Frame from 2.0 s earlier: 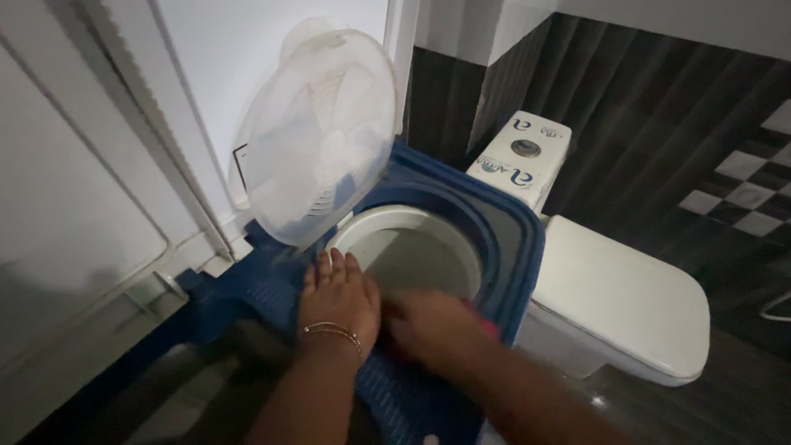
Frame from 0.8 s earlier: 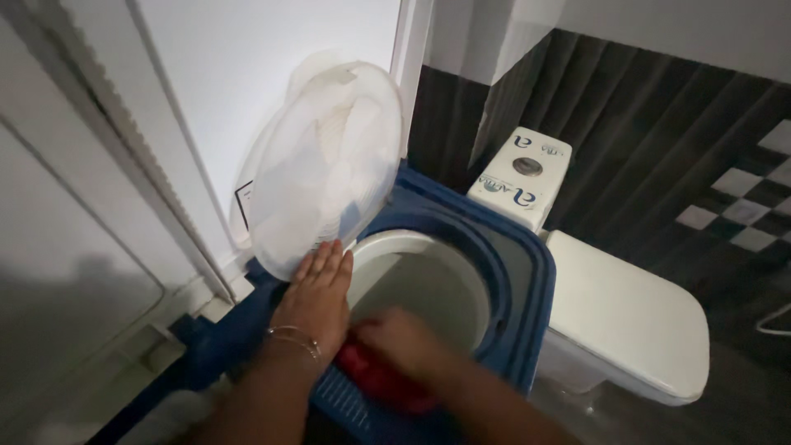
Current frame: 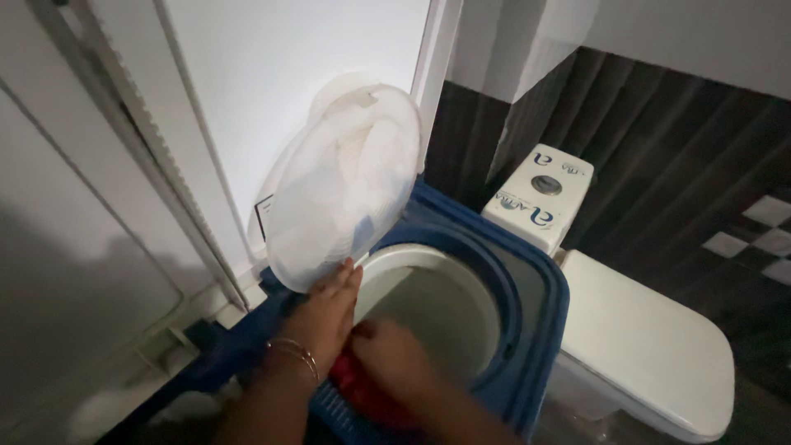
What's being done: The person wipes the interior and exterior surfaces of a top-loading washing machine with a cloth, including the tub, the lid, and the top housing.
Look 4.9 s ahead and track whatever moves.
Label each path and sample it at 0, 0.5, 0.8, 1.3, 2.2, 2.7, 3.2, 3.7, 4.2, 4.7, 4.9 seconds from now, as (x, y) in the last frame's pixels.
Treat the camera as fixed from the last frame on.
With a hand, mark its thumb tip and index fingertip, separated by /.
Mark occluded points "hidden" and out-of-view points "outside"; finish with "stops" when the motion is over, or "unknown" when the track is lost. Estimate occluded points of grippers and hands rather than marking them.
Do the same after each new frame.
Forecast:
red cloth: (361, 387) (431, 382) (345, 393) (368, 276) (326, 190) (303, 213) (347, 198) (356, 212) (374, 164) (383, 185) (370, 214)
left hand: (350, 298)/(356, 268) (350, 296)/(355, 267) (353, 292)/(354, 269) (344, 297)/(344, 266) (283, 6)/outside outside (341, 153)/(353, 101) (352, 150)/(362, 103) (375, 151)/(363, 102) (361, 154)/(363, 110) (360, 157)/(361, 111)
right hand: (353, 339)/(353, 345) (346, 359)/(346, 340) (356, 343)/(355, 328) (393, 246)/(383, 239) (329, 174)/(359, 141) (320, 188)/(347, 154) (309, 240)/(326, 201) (323, 232)/(344, 201) (334, 173)/(349, 152) (349, 193)/(402, 170) (351, 203)/(389, 188)

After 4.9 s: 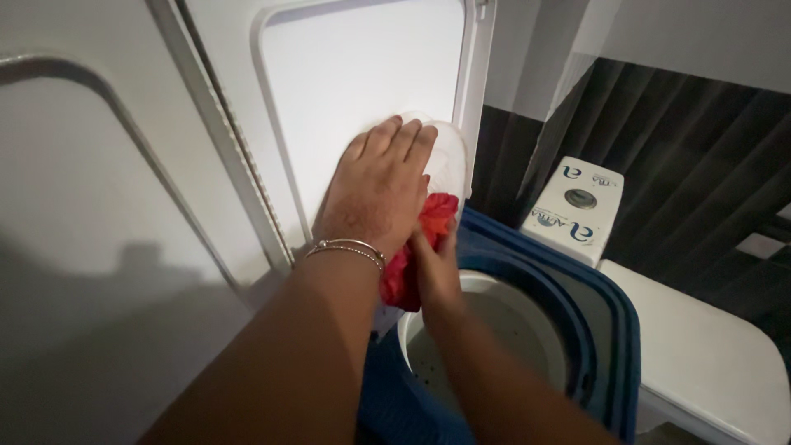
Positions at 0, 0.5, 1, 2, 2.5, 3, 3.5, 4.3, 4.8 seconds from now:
red cloth: (426, 229) (440, 211) (450, 168) (459, 151) (458, 157) (467, 169) (474, 165) (473, 180) (476, 174)
left hand: (427, 174)/(426, 128) (431, 173)/(427, 128) (430, 173)/(428, 130) (432, 172)/(425, 132) (417, 178)/(416, 114) (433, 167)/(430, 119) stops
right hand: (410, 219)/(442, 201) (460, 182)/(463, 174) (431, 176)/(454, 157) (444, 163)/(455, 145) (419, 179)/(450, 151) (448, 182)/(477, 162) (461, 177)/(487, 163) (470, 178)/(490, 165) (477, 175)/(496, 164)

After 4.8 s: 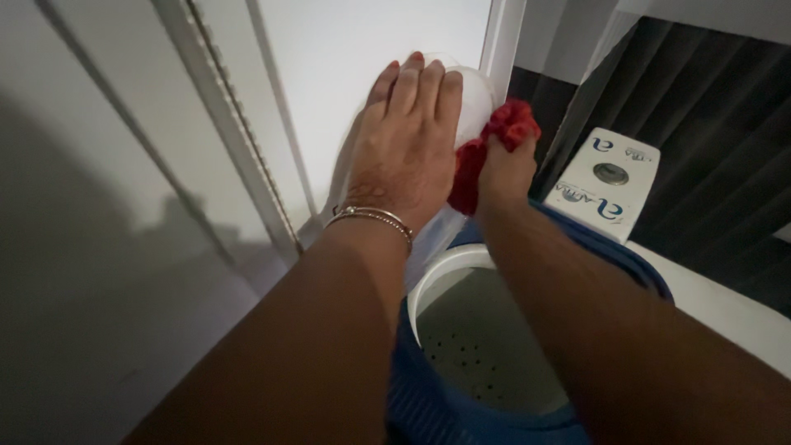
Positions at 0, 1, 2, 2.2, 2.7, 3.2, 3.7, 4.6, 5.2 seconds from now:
red cloth: (492, 138) (484, 169) (485, 166) (440, 212) (437, 166) (416, 129) (424, 170) (432, 216) (433, 235)
left hand: (438, 130)/(442, 72) (441, 128)/(445, 69) (459, 146)/(446, 69) (442, 156)/(446, 69) (417, 154)/(416, 81) (429, 151)/(406, 73) (412, 171)/(403, 83) (401, 174)/(396, 89) (404, 178)/(399, 97)
right hand: (494, 139)/(514, 127) (472, 174)/(495, 152) (453, 170)/(468, 163) (417, 204)/(440, 182) (397, 196)/(425, 156) (385, 195)/(383, 167) (394, 260)/(374, 239) (406, 228)/(423, 225) (405, 237)/(432, 226)

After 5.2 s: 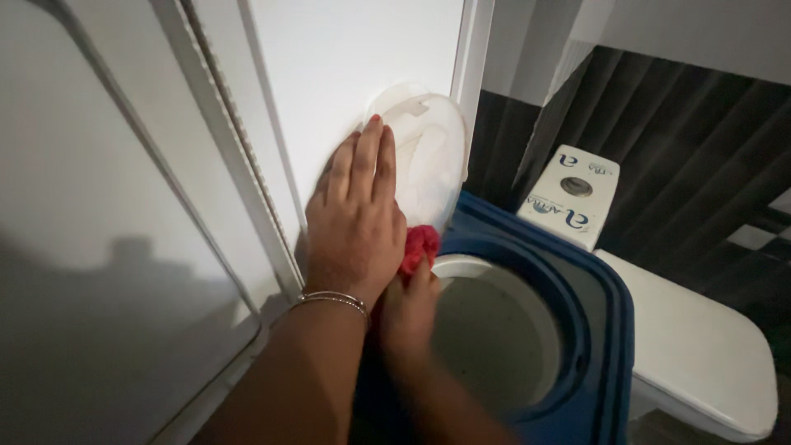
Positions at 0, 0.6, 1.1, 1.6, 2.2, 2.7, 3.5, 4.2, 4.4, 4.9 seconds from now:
red cloth: (418, 250) (418, 184) (420, 168) (414, 178) (426, 145) (430, 151) (449, 128) (436, 131) (439, 139) (447, 170)
left hand: (390, 199)/(384, 128) (407, 195)/(387, 130) (427, 195)/(389, 123) (422, 189)/(391, 118) (419, 159)/(400, 102) (432, 157)/(408, 105) (423, 157)/(405, 106) (404, 157)/(404, 107) (402, 158)/(404, 110) (398, 172)/(401, 104)
right hand: (392, 253)/(417, 241) (405, 197)/(408, 177) (437, 187)/(417, 173) (391, 220)/(398, 193) (400, 192)/(404, 157) (397, 183)/(417, 156) (442, 138)/(454, 116) (433, 92)/(441, 86) (447, 99)/(460, 92) (447, 185)/(470, 151)

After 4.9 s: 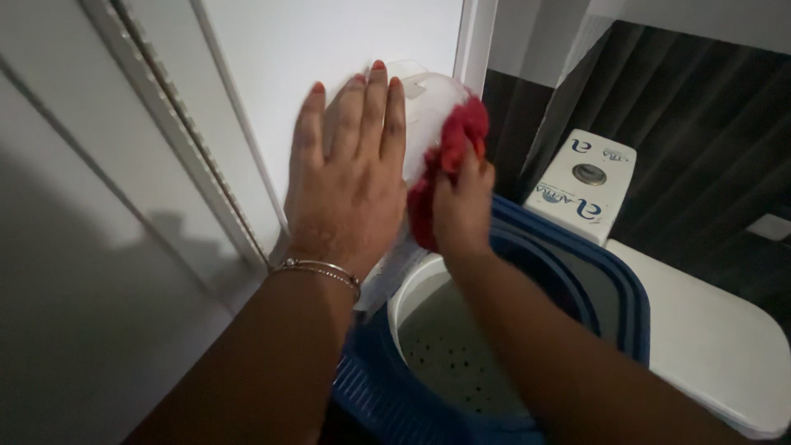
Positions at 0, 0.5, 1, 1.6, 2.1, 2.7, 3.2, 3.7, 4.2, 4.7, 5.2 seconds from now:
red cloth: (447, 158) (456, 224) (431, 279) (427, 297) (416, 353) (464, 387) (473, 394) (603, 329) (579, 269) (589, 259) (587, 245)
left hand: (389, 161)/(392, 83) (393, 205)/(398, 134) (408, 301)/(416, 247) (405, 298)/(419, 248) (415, 292)/(425, 245) (413, 289)/(424, 245) (426, 296)/(428, 258) (439, 309)/(436, 264) (450, 315)/(452, 262) (578, 320)/(579, 260) (659, 378)/(600, 310)
right hand: (447, 174)/(473, 137) (465, 265)/(457, 225) (425, 268)/(424, 262) (427, 267)/(417, 267) (415, 292)/(398, 288) (442, 373)/(427, 362) (438, 376)/(426, 361) (561, 373)/(561, 345) (585, 297)/(590, 262) (589, 287)/(597, 249) (590, 275)/(593, 238)

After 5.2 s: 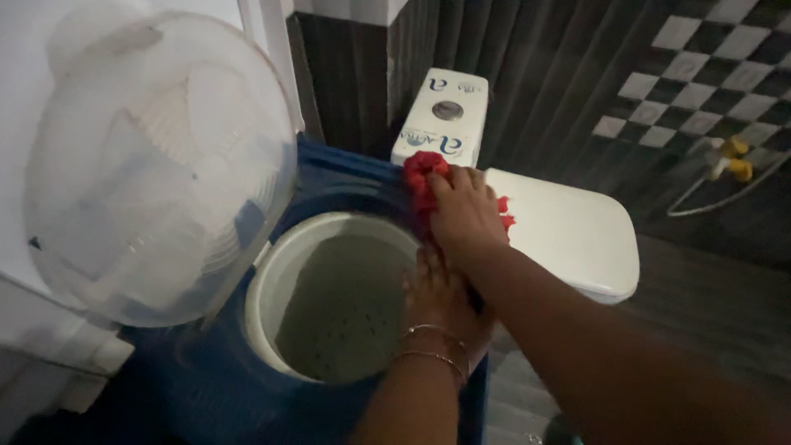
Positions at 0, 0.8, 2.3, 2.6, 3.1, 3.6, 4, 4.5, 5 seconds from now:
red cloth: (429, 185) (411, 182) (326, 148) (326, 169) (320, 169) (323, 167) (339, 179) (369, 189) (367, 266)
left hand: (501, 289)/(450, 243) (498, 301)/(440, 239) (500, 312)/(439, 247) (500, 317)/(449, 250) (503, 310)/(455, 260) (504, 300)/(457, 243) (306, 314)/(253, 283) (262, 322)/(224, 290) (240, 324)/(215, 291)
right hand: (438, 213)/(433, 177) (423, 207)/(410, 173) (347, 155)/(333, 135) (353, 194)/(329, 158) (327, 181)/(308, 149) (330, 183)/(309, 157) (349, 189)/(326, 166) (378, 188)/(355, 168) (374, 249)/(365, 228)

